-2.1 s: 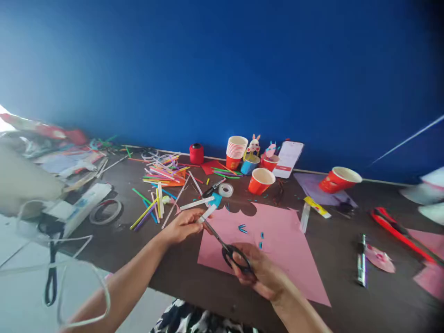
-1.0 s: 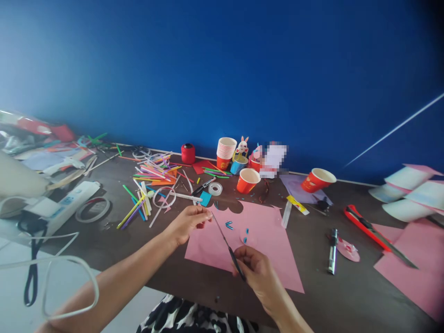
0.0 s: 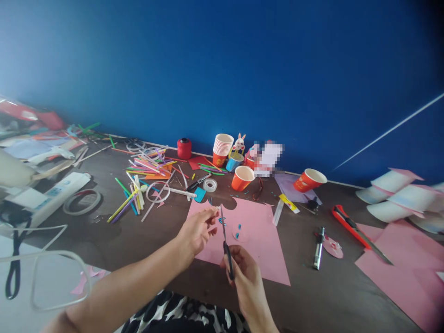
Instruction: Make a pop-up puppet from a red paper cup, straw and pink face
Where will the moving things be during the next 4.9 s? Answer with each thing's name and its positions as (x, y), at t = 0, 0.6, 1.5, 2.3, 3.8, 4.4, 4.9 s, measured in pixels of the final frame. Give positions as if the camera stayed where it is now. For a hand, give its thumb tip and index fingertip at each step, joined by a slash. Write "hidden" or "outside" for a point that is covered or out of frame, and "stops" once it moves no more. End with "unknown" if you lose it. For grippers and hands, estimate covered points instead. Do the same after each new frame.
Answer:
black-handled scissors: (226, 247) (222, 246) (222, 244) (222, 243) (281, 234) stops
small piece of white tape: (217, 212) (218, 211) (217, 211) (215, 214) (223, 217) (225, 218) (222, 216)
left hand: (217, 209)/(215, 210) (218, 208)/(217, 213) (216, 210)/(217, 212) (215, 210)/(215, 215) (225, 213)/(222, 217) (227, 218)/(226, 222) (224, 220)/(226, 215)
right hand: (225, 252)/(227, 254) (219, 249)/(222, 252) (220, 251)/(223, 252) (221, 253)/(224, 253) (281, 242)/(289, 237) (247, 222)/(244, 223) (232, 215)/(232, 220)

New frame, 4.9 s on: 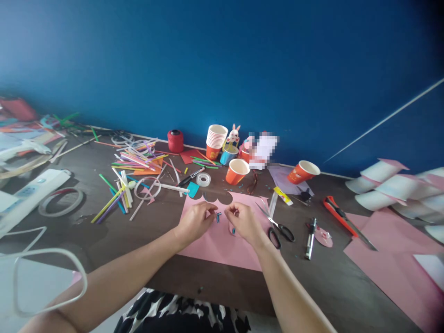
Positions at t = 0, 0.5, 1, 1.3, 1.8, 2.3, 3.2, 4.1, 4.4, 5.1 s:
small blue paper ear: (219, 216) (219, 216) (219, 216) (219, 216) (219, 217) (219, 217) hidden (223, 209) (224, 209) (222, 206)
left hand: (217, 216)/(219, 210) (214, 218)/(219, 218) (212, 220)/(216, 221) (212, 220)/(214, 220) (211, 221)/(220, 215) (214, 216)/(217, 211) (219, 213)/(219, 212) (225, 208)/(225, 206) (225, 208)/(224, 207) (220, 207)/(222, 208)
right hand: (226, 210)/(225, 216) (224, 211)/(223, 216) (225, 212)/(224, 219) (225, 212)/(223, 220) (225, 211)/(225, 221) (225, 210)/(223, 218) (233, 206)/(231, 208) (226, 206)/(224, 209) stops

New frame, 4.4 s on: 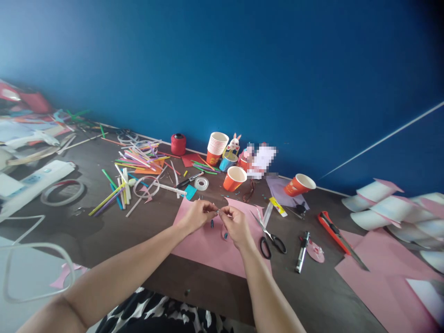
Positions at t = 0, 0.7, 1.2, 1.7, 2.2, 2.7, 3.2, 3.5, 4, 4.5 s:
small blue paper ear: (212, 224) (212, 224) (212, 224) (212, 224) (212, 224) (212, 224) (212, 224) (212, 220) (213, 214) (214, 208)
left hand: (219, 213)/(219, 211) (215, 211)/(217, 213) (219, 211)/(219, 213) (217, 212)/(217, 215) (215, 209)/(214, 210) (210, 205)/(212, 202) (206, 209)/(215, 210) (211, 222)/(223, 215) (208, 220)/(223, 214) (216, 204)/(214, 194)
right hand: (220, 210)/(219, 215) (218, 210)/(218, 215) (220, 212)/(221, 216) (224, 210)/(222, 210) (242, 208)/(241, 207) (261, 211)/(259, 212) (261, 210)/(259, 211) (242, 207)/(241, 208) (230, 210)/(228, 214) (219, 209)/(218, 211)

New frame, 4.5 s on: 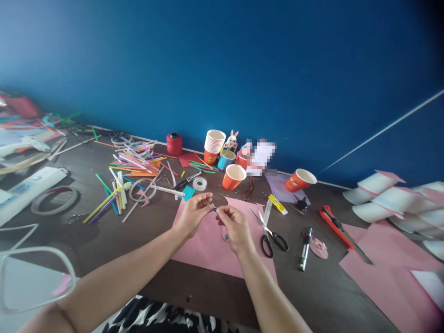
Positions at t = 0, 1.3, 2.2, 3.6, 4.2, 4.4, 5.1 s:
small blue paper ear: (214, 209) (215, 208) (214, 209) (214, 208) (215, 208) (217, 209) (223, 210)
left hand: (215, 205)/(213, 194) (218, 210)/(216, 199) (218, 212)/(216, 198) (218, 212)/(217, 198) (217, 214)/(219, 199) (216, 219)/(224, 204) (211, 222)/(220, 210)
right hand: (218, 210)/(217, 212) (221, 209)/(220, 213) (219, 210)/(218, 213) (218, 210)/(220, 209) (220, 210)/(219, 209) (229, 207)/(225, 207) (228, 207)/(230, 214)

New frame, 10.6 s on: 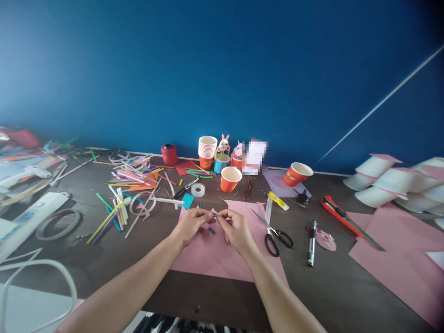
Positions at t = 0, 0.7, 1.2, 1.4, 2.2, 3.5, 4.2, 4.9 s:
round pink paper face with blue eyes: (227, 239) (227, 239) (227, 239) (229, 236) (220, 233) (220, 232) (215, 232) (216, 229)
left hand: (215, 213)/(216, 217) (214, 212)/(214, 218) (214, 214)/(215, 218) (214, 215)/(216, 219) (217, 219)/(218, 222) (218, 219)/(218, 223) (217, 222)/(215, 225) (219, 226)/(218, 227)
right hand: (218, 215)/(217, 220) (220, 213)/(220, 219) (250, 213)/(248, 203) (235, 230)/(235, 223) (224, 224)/(221, 226) (223, 223)/(221, 225) (218, 224)/(219, 227) (220, 222)/(222, 226)

